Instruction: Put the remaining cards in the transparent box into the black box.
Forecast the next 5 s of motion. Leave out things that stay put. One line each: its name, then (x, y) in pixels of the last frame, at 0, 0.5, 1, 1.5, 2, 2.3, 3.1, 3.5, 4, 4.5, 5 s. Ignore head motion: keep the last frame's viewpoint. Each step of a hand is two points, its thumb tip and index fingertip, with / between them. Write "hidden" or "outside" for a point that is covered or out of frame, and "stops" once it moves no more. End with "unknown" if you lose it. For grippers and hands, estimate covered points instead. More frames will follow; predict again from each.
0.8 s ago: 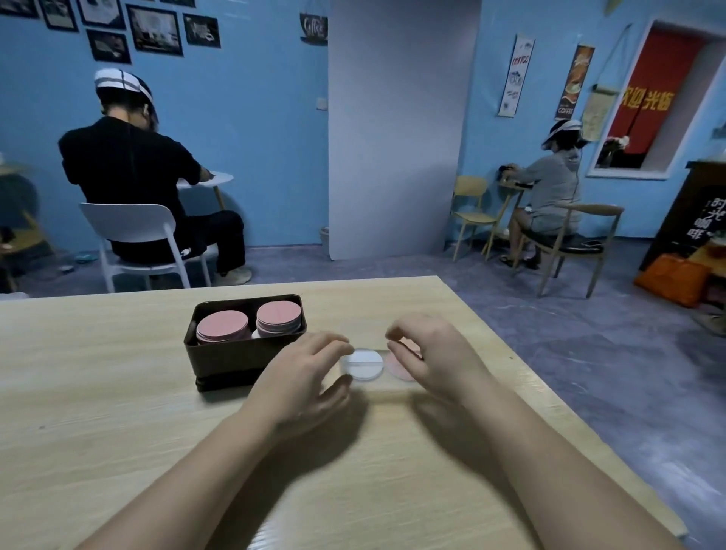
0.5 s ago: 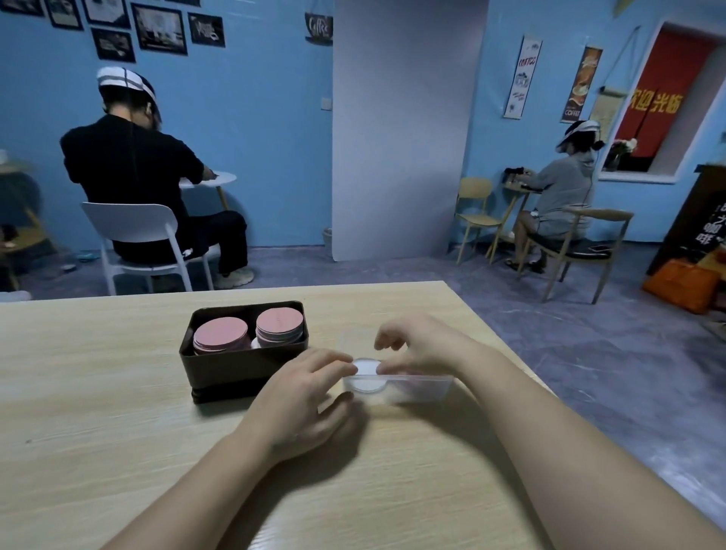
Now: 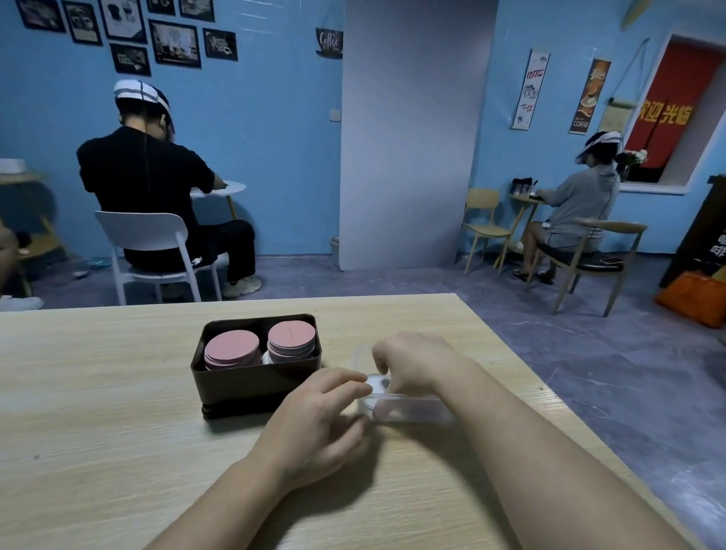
white round card: (380, 389) (378, 384) (389, 374) (393, 358) (350, 345) (283, 328) (230, 342) stops
pink round card: (422, 406) (422, 406) (422, 406) (422, 406) (422, 406) (422, 406) (422, 406) (422, 406) (422, 406) (423, 389) (411, 398)
left hand: (366, 419)/(370, 392) (365, 417)/(370, 393) (371, 419)/(374, 398) (366, 416)/(370, 390) (277, 444)/(290, 413) (229, 429)/(237, 401) (198, 424)/(204, 408) (307, 422)/(315, 405) (372, 420)/(377, 391) (371, 419)/(375, 396) (374, 420)/(374, 400)
right hand: (379, 404)/(384, 371) (393, 399)/(397, 374) (403, 395)/(395, 367) (403, 382)/(400, 353) (353, 371)/(353, 336) (276, 352)/(285, 317) (239, 340)/(253, 333) (393, 353)/(394, 355) (414, 373)/(424, 358) (417, 382)/(422, 368) (417, 396)/(410, 371)

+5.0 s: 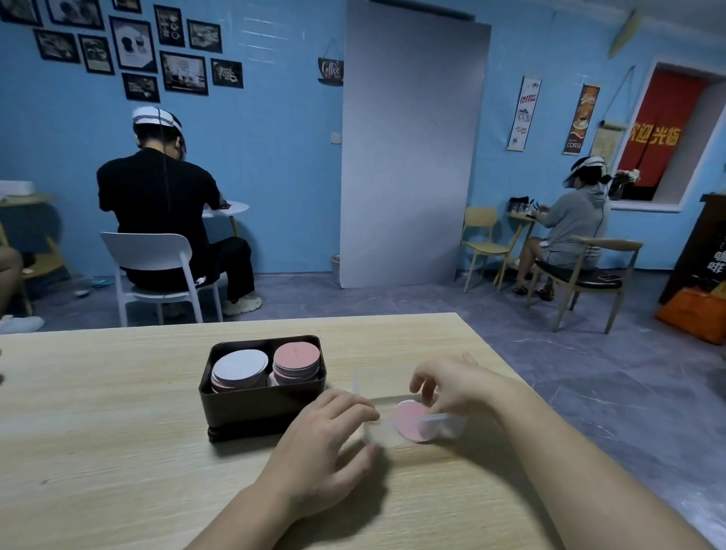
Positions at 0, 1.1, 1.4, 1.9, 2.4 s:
pink round card: (415, 420) (410, 387) (394, 382) (326, 346) (223, 358)
left hand: (379, 442)/(379, 422) (372, 439)/(376, 421) (369, 436)/(375, 409) (265, 427)/(272, 400) (180, 427)/(193, 398)
right hand: (421, 417)/(413, 392) (425, 382)/(421, 374) (409, 372)/(407, 364) (354, 351)/(348, 338) (252, 352)/(242, 341)

